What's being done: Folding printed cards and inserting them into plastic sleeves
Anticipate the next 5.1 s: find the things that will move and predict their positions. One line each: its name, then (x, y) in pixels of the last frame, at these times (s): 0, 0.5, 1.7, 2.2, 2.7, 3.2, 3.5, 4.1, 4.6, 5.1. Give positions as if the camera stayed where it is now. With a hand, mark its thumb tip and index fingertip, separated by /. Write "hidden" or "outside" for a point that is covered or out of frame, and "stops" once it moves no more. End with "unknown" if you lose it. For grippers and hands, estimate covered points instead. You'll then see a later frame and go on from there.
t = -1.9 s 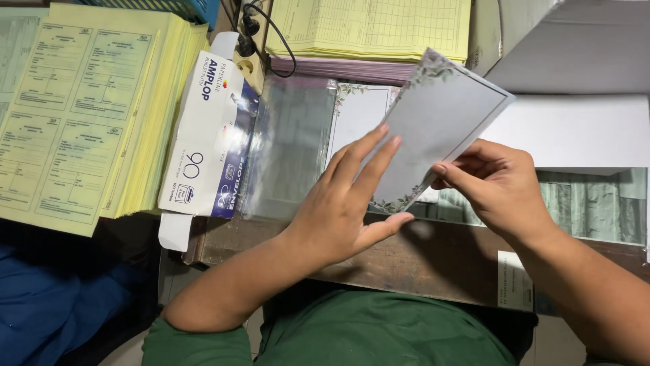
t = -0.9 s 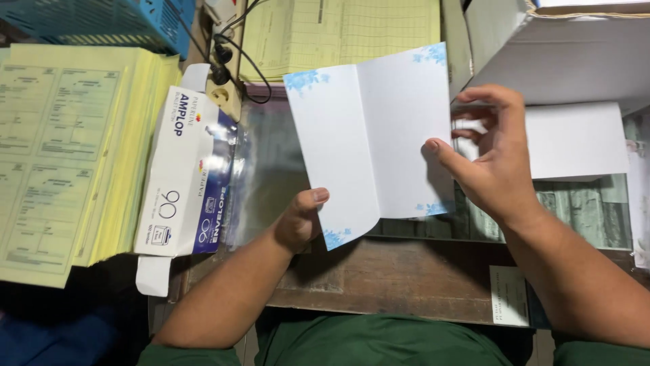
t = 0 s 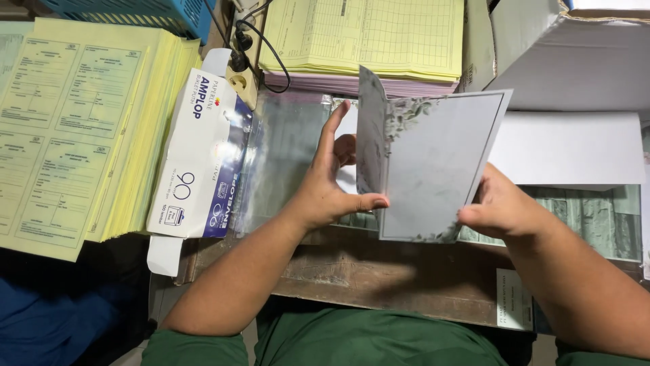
pink floral invitation card: (421, 163) (439, 108) (413, 140) (418, 132) (424, 96) (387, 120) (390, 145) (380, 157) stops
left hand: (386, 208)/(339, 105) (335, 147)/(356, 128) (366, 159)/(339, 171) (345, 140)/(338, 137) (280, 139)/(332, 115) (341, 151)/(328, 120) (345, 152)/(316, 102) (341, 161)/(332, 136) (347, 165)/(333, 137) (349, 166)/(332, 134)
right hand: (443, 224)/(424, 192) (460, 131)/(471, 107) (442, 152)/(445, 135) (476, 139)/(476, 146) (483, 113)/(500, 104) (481, 132)/(478, 90) (434, 180)/(481, 86) (413, 189)/(412, 158) (418, 187)/(420, 154) (416, 186)/(423, 148)

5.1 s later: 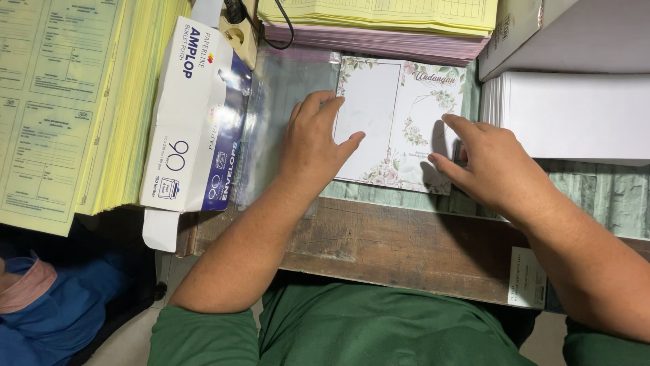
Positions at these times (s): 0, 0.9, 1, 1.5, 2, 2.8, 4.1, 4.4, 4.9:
grey-green floral invitation card: hidden hidden hidden hidden hidden hidden (573, 209) (484, 173) (481, 175)
clear plastic sleeve: hidden hidden hidden hidden hidden hidden (519, 163) (458, 145) (451, 137)
left hand: (359, 136)/(341, 99) (386, 191)/(395, 146) (387, 191)/(395, 145) (385, 191)/(393, 148) (385, 190)/(393, 148) (408, 183)/(401, 144) (407, 172)/(415, 136) (390, 155)/(402, 119) (382, 135)/(393, 103)
right hand: (433, 159)/(444, 116) (407, 173)/(399, 137) (406, 170)/(399, 138) (403, 120)/(399, 90) (397, 108)/(395, 77) (630, 150)/(632, 116) outside (545, 144)/(526, 129) (545, 134)/(537, 131)

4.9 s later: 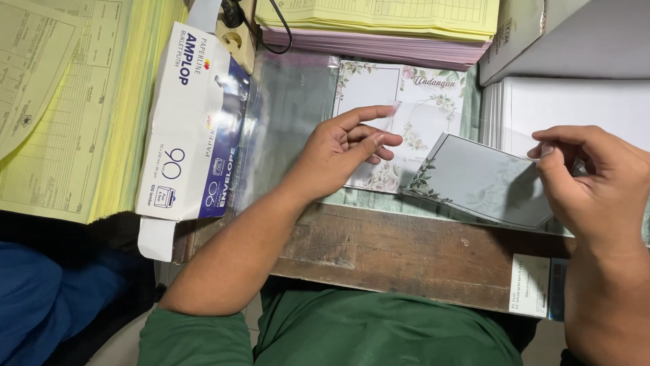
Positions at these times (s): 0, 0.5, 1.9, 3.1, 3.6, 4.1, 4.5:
grey-green floral invitation card: (482, 181) (480, 186) (422, 166) (452, 172) (573, 165) (588, 150) (577, 150)
clear plastic sleeve: (452, 142) (452, 145) (413, 152) (388, 145) (502, 137) (522, 144) (517, 135)
left hand: (382, 141)/(393, 109) (391, 166)/(385, 120) (361, 136)/(357, 141) (422, 230)/(427, 215) (383, 200)/(393, 135) (379, 196)/(402, 139) (393, 207)/(402, 149)
right hand: (548, 140)/(540, 137) (541, 142)/(534, 140) (522, 156)/(511, 149) (543, 185)/(457, 161) (628, 135)/(625, 158) (636, 150)/(640, 185) (615, 158)/(615, 194)

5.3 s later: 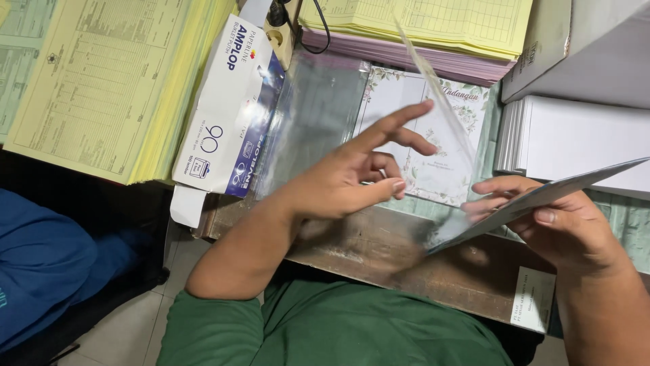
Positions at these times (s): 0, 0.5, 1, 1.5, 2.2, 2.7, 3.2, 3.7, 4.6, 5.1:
grey-green floral invitation card: (528, 201) (512, 188) (508, 187) (506, 188) (500, 186) (486, 182) (464, 178) (432, 165) (455, 135) (454, 88)
clear plastic sleeve: (439, 97) (320, 140) (315, 137) (319, 133) (315, 136) (312, 124) stops
left hand: (402, 188)/(426, 109) (296, 145)/(290, 109) (276, 139)/(285, 128) (278, 142)/(280, 116) (331, 163)/(315, 138) (361, 182)/(353, 142) (457, 228)/(445, 121) (438, 204)/(439, 115) (384, 124)/(368, 115) (389, 121)/(381, 88)
right hand: (537, 216)/(500, 209) (521, 204)/(514, 223) (521, 203)/(508, 212) (517, 205)/(505, 213) (515, 201)/(513, 221) (508, 198)/(502, 210) (472, 215)/(463, 153) (438, 177)/(440, 117) (508, 124)/(511, 94) (490, 135)/(500, 120)

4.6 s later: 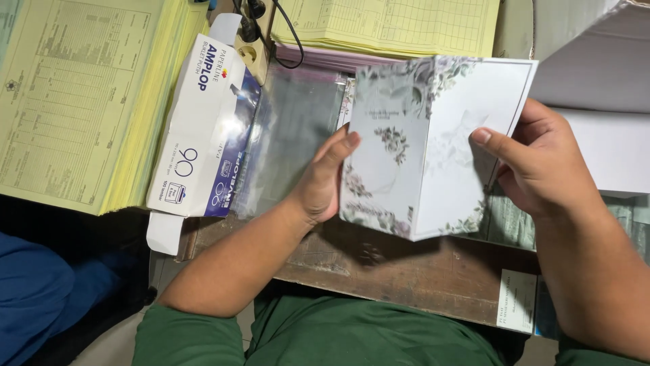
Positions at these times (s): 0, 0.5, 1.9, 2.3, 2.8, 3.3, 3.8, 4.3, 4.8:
grey-green floral invitation card: (429, 147) (424, 101) (400, 111) (388, 151) (398, 140) stops
left hand: (357, 142)/(344, 128) (362, 138)/(353, 104) (344, 135)/(319, 89) (351, 147)/(335, 99) (355, 148)/(347, 110) (357, 150)/(349, 117) (353, 148)/(347, 119) (376, 208)/(392, 166) (380, 202)/(390, 169)
right hand: (478, 135)/(479, 104) (463, 145)/(471, 130) (492, 138)/(520, 69) (432, 185)/(430, 161) (429, 178)/(439, 141) (429, 176)/(438, 139) (430, 170)/(440, 139) (429, 175)/(437, 142) (403, 200)/(401, 162)

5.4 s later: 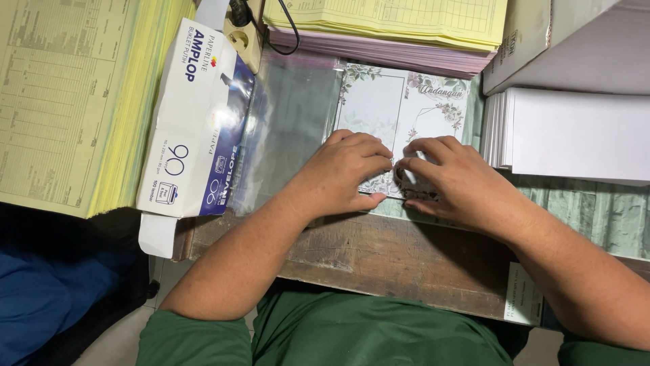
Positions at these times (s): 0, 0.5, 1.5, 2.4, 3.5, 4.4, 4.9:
grey-green floral invitation card: (400, 132) (401, 132) (398, 133) (402, 130) (460, 47) outside outside
left hand: (381, 199)/(388, 170) (382, 198)/(387, 170) (384, 196)/(388, 173) (385, 196)/(392, 175) (361, 153)/(321, 98) (381, 166)/(385, 134) (385, 175)/(395, 145)
right hand: (410, 204)/(404, 170) (412, 202)/(404, 171) (422, 204)/(409, 194) (420, 202)/(413, 198) (572, 40)/(570, 33) (451, 29)/(430, 26) (440, 65)/(435, 17)

